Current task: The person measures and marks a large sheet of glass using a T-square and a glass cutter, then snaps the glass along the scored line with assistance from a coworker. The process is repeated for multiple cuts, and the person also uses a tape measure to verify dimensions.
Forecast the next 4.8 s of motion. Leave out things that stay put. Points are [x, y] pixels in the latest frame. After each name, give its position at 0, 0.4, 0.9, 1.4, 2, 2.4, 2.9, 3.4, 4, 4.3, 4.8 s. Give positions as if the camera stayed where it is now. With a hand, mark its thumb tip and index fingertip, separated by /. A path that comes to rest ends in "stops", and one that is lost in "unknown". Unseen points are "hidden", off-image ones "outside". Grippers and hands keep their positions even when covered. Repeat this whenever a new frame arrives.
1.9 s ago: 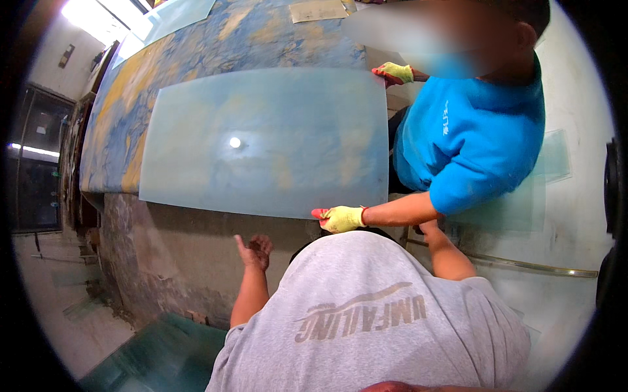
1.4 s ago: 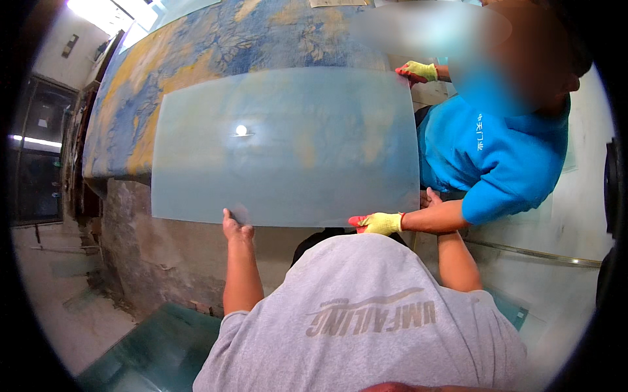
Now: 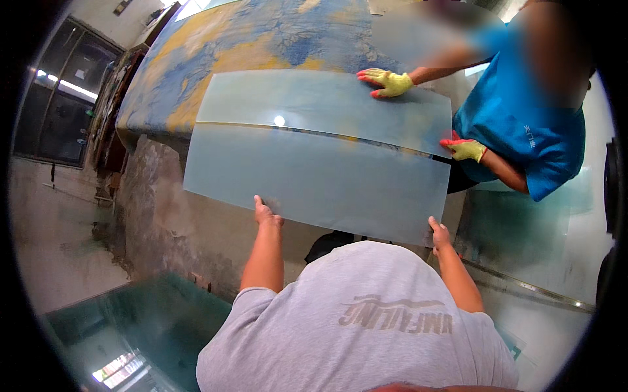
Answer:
long frosted glass strip: [314, 181] [316, 185] [313, 188] [311, 167] [313, 142] [323, 125] [304, 117] [337, 126] [351, 132] [347, 132] [344, 132]
left hand: [255, 194]/[266, 193] [255, 198]/[266, 197] [254, 195]/[265, 195] [249, 172]/[258, 169] [237, 131]/[246, 132] [249, 109]/[255, 113] [242, 104]/[249, 108] [238, 101]/[246, 103] stops
right hand: [431, 218]/[429, 222] [428, 222]/[427, 227] [423, 226]/[421, 230] [419, 224]/[415, 229] [453, 200]/[440, 203] [444, 170]/[433, 175] [445, 167]/[433, 172] [444, 163]/[429, 170] stops

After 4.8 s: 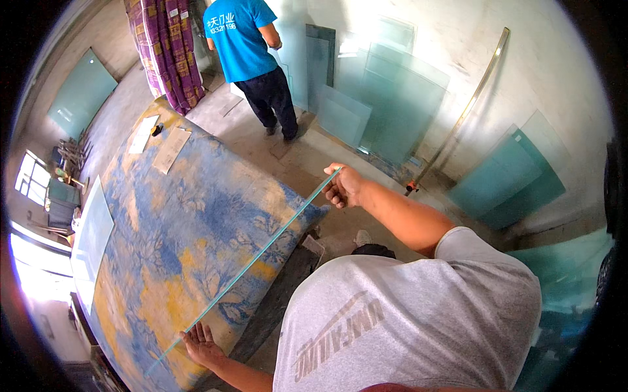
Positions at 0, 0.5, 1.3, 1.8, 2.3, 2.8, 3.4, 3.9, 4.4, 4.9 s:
long frosted glass strip: [251, 263] [252, 258] [262, 277] [250, 264] [256, 264] [244, 272] [235, 278] [245, 254] [315, 171] [322, 134]
left hand: [179, 336]/[187, 328] [178, 334]/[185, 328] [203, 347]/[203, 340] [230, 329]/[227, 320] [239, 330]/[238, 321] [232, 320]/[239, 318] [231, 320]/[235, 317] [226, 299]/[227, 295] [270, 239]/[261, 239] [272, 168]/[262, 175]
right hand: [326, 170]/[326, 190] [325, 170]/[326, 189] [345, 184]/[339, 195] [330, 198]/[329, 203] [335, 207]/[336, 210] [342, 203]/[342, 205] [336, 203]/[336, 203] [347, 161]/[347, 164] [394, 113]/[393, 117] [416, 101]/[403, 106]

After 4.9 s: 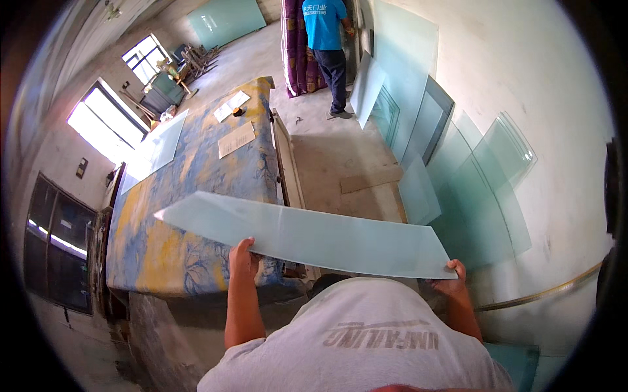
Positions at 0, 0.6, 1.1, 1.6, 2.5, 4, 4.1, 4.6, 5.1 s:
long frosted glass strip: [309, 240] [312, 148] [304, 97] [295, 74] [268, 75] [260, 61] [260, 61] [260, 61] hidden
left hand: [248, 238]/[247, 233] [280, 146]/[282, 143] [278, 96]/[280, 97] [264, 77]/[264, 79] [243, 95]/[245, 95] [259, 113]/[257, 116] [257, 116]/[255, 119] [250, 143]/[242, 148] [270, 148]/[257, 164]
right hand: [450, 262]/[435, 256] [444, 218]/[430, 210] [419, 149]/[407, 146] [387, 96]/[379, 99] [318, 67]/[316, 69] [307, 62]/[306, 67] [305, 64]/[304, 68] [257, 93]/[259, 93] [248, 100]/[249, 102]

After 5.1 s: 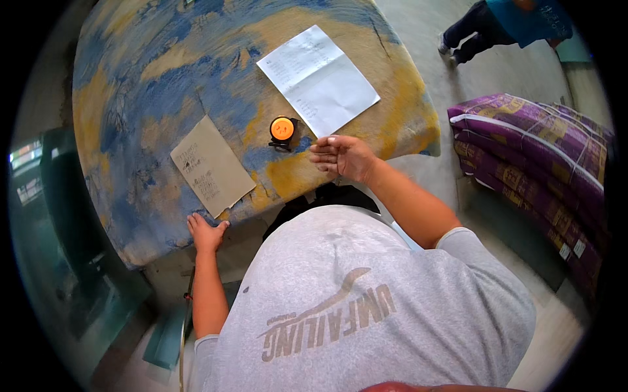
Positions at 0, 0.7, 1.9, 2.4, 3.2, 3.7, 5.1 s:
orange and black tape measure: [283, 129] [283, 129] [283, 129] [283, 129] [283, 129] [283, 129] [407, 211]
left hand: [226, 223]/[194, 214] [226, 225]/[194, 216] [226, 226]/[194, 217] [226, 226]/[194, 216] [226, 226]/[194, 217] [226, 225]/[196, 217] [389, 205]/[384, 204]
right hand: [334, 137]/[326, 142] [365, 114]/[367, 93] [362, 119]/[365, 98] [362, 119]/[365, 98] [363, 119]/[366, 98] [363, 117]/[366, 97] [397, 210]/[393, 197]

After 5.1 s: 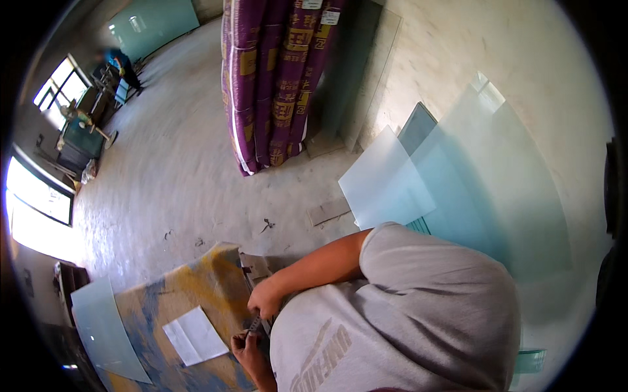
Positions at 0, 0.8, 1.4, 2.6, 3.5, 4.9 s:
orange and black tape measure: [257, 318] [379, 201] [382, 123] [375, 99] [379, 101] [384, 125]
left hand: [250, 334]/[248, 338] [232, 214]/[230, 214] [238, 196]/[236, 199] [263, 199]/[259, 206] [264, 190]/[260, 198] [277, 193]/[274, 203]
right hand: [265, 317]/[262, 313] [369, 196]/[371, 200] [379, 117]/[381, 122] [375, 96]/[377, 101] [374, 98]/[374, 102] [377, 128]/[379, 127]

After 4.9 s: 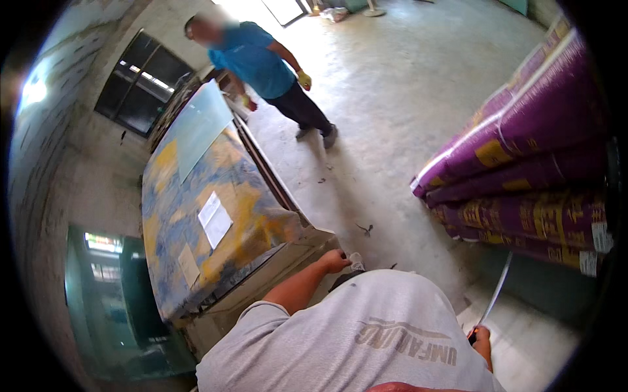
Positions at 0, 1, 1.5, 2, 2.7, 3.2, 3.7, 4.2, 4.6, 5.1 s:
orange and black tape measure: [475, 336] [448, 291] [429, 262] [385, 203] [319, 293] [320, 283] [289, 264] [303, 254] [311, 248] [308, 247]
small frosted glass pane: [414, 324] [414, 324] [414, 324] [414, 324] [414, 324] [414, 324] [375, 360] [385, 354] [380, 335] [374, 324]
left hand: [351, 263]/[344, 261] [317, 262]/[313, 263] [309, 286]/[308, 287] [332, 293]/[336, 298] [343, 340]/[350, 343] [370, 310]/[376, 308] [389, 347]/[398, 349] [411, 354]/[416, 362] [399, 334]/[406, 337] [395, 321]/[399, 322]
right hand: [476, 326]/[476, 328] [441, 291]/[440, 292] [426, 263]/[429, 263] [399, 200]/[403, 197] [316, 257]/[318, 252] [301, 255]/[302, 251] [292, 267]/[292, 263] [305, 255]/[306, 251] [316, 252]/[317, 249] [311, 250]/[313, 248]

